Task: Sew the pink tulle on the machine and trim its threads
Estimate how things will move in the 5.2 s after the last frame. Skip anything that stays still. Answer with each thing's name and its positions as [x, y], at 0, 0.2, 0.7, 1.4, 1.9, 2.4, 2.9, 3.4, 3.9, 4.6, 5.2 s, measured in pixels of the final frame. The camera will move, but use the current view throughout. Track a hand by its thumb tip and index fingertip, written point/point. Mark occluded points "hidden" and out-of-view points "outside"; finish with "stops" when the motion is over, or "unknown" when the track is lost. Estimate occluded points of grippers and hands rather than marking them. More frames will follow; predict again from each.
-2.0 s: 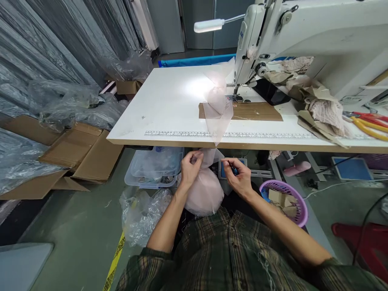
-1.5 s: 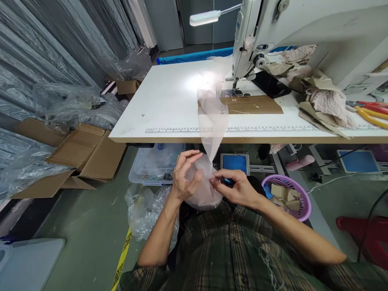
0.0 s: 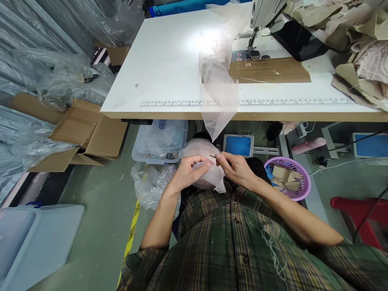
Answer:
blue-handled thread snips: [216, 158] [227, 177] [222, 156] [236, 151] [230, 161] [226, 190] [221, 168] [215, 164] [220, 164] [226, 154] [236, 132]
chain of sewn pink tulle: [219, 85] [219, 85] [219, 85] [219, 85] [217, 89] [211, 96] [211, 91] [211, 82] [211, 82] [211, 82] [215, 74]
pink tulle piece: [209, 175] [210, 182] [198, 168] hidden hidden hidden hidden hidden hidden hidden hidden
pink tulle piece: hidden hidden hidden hidden [216, 141] [216, 184] [213, 183] [205, 181] [204, 180] [204, 162] hidden
left hand: [212, 166]/[213, 168] [215, 181]/[217, 179] [187, 157]/[186, 161] [219, 147]/[210, 142] [220, 180]/[223, 181] [212, 171]/[219, 170] [212, 172]/[212, 170] [211, 169]/[211, 170] [212, 170]/[212, 172] [209, 162]/[205, 149] [204, 160]/[201, 146]
right hand: [216, 158]/[218, 169] [216, 185]/[218, 181] [214, 160]/[218, 167] [228, 149]/[226, 151] [216, 160]/[222, 162] [219, 193]/[214, 196] [222, 167]/[221, 180] [215, 164]/[216, 174] [212, 170]/[212, 171] [219, 154]/[221, 154] [225, 128]/[224, 130]

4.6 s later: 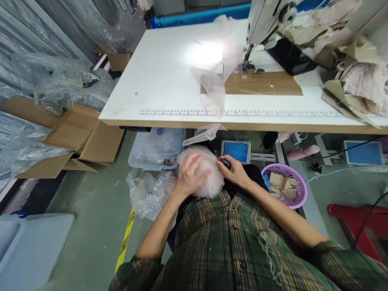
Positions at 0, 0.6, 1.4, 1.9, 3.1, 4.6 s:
blue-handled thread snips: [224, 162] [233, 141] [229, 190] [211, 164] [226, 179] [226, 168]
pink tulle piece: [203, 135] [208, 139] [204, 180] [205, 181] [201, 182] [204, 172]
left hand: [207, 171]/[204, 157] [202, 168]/[199, 155] [209, 176]/[206, 175] [206, 172]/[208, 172] [192, 177]/[189, 180] [201, 172]/[199, 156]
right hand: [218, 162]/[219, 162] [223, 138]/[222, 139] [216, 194]/[217, 196] [211, 163]/[212, 175] [213, 183]/[219, 189] [217, 165]/[218, 167]

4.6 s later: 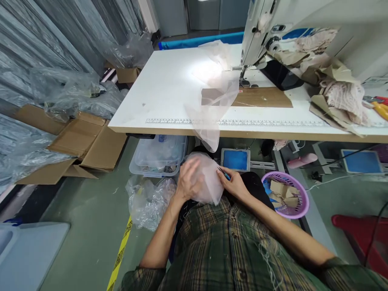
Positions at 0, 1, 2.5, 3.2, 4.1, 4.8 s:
blue-handled thread snips: [226, 174] [224, 206] [210, 174] [226, 171] [218, 157] [216, 174]
chain of sewn pink tulle: [212, 97] [212, 108] [210, 105] [210, 105] [199, 98] [196, 112]
pink tulle piece: hidden [203, 177] [209, 195] [205, 180] hidden hidden
pink tulle piece: hidden hidden hidden hidden [199, 163] [207, 191]
left hand: [202, 177]/[200, 162] [192, 176]/[194, 171] [208, 179]/[210, 180] [198, 159]/[190, 148] [188, 173]/[192, 169] [200, 177]/[200, 177]
right hand: [217, 170]/[218, 172] [211, 209]/[217, 210] [211, 175]/[213, 183] [218, 170]/[221, 170] [207, 160]/[211, 168] [215, 179]/[211, 185]

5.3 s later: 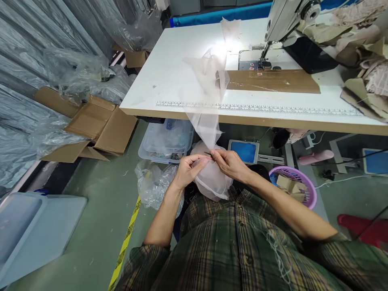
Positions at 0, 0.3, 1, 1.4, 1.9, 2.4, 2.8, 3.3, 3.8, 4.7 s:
blue-handled thread snips: [210, 154] [210, 159] [234, 175] [235, 152] [224, 140] [226, 186] [229, 160] [221, 152] [213, 156] [234, 158]
pink tulle piece: [212, 179] [211, 180] [208, 185] [213, 167] hidden hidden hidden hidden hidden hidden
pink tulle piece: hidden hidden hidden hidden [210, 141] [212, 176] [217, 174] [215, 174] [213, 175] [213, 169]
left hand: [208, 162]/[211, 163] [210, 162]/[211, 166] [208, 176]/[208, 170] [220, 171]/[218, 154] [207, 158]/[205, 146] [208, 153]/[213, 151] [216, 161]/[217, 160] [213, 160]/[214, 163] [212, 160]/[213, 164] [221, 169]/[219, 156]
right hand: [211, 153]/[216, 165] [212, 157]/[216, 168] [223, 178]/[226, 185] [227, 150]/[226, 148] [211, 140]/[213, 145] [219, 194]/[225, 197] [227, 165]/[227, 174] [220, 149]/[220, 163] [214, 154]/[217, 165] [228, 158]/[227, 158]

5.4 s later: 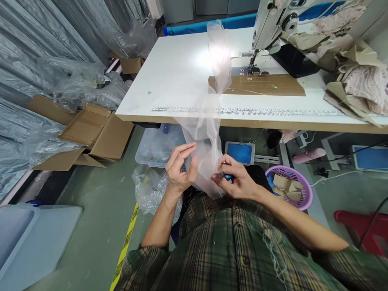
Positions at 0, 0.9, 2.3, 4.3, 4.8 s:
blue-handled thread snips: [227, 176] [214, 163] [231, 161] [225, 159] [234, 156]
stack of pink tulle pieces: [204, 168] [204, 168] [204, 168] [207, 165] [175, 162]
chain of sewn pink tulle: [212, 97] [219, 90] [220, 79] stops
pink tulle piece: [205, 170] [207, 188] [210, 170] hidden hidden
left hand: [197, 158]/[198, 150] [211, 167]/[211, 167] [201, 154]/[201, 147] unknown
right hand: [215, 179]/[219, 182] [216, 160]/[213, 170] [223, 161]/[225, 166] [218, 157]/[219, 159] [230, 155]/[229, 159]

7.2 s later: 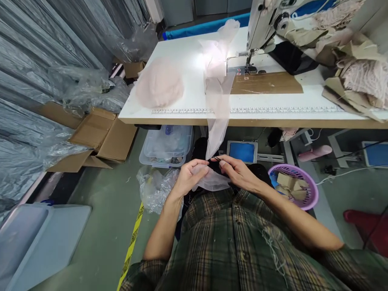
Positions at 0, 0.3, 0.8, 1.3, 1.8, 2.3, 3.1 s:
blue-handled thread snips: [215, 160] [213, 165] [212, 167] [228, 162] [224, 163] [232, 161] hidden
pink tulle piece: [212, 179] [212, 178] [211, 178] [208, 173] [205, 169] stops
left hand: [211, 169]/[208, 166] [211, 169]/[212, 171] [210, 168]/[211, 171] [202, 156]/[201, 158] [207, 154]/[206, 153] [197, 147]/[197, 145] [209, 155]/[209, 148]
right hand: [221, 161]/[212, 165] [213, 162]/[214, 174] [213, 163]/[218, 175] [227, 153]/[219, 165] [212, 164]/[217, 169] [225, 157]/[226, 164] unknown

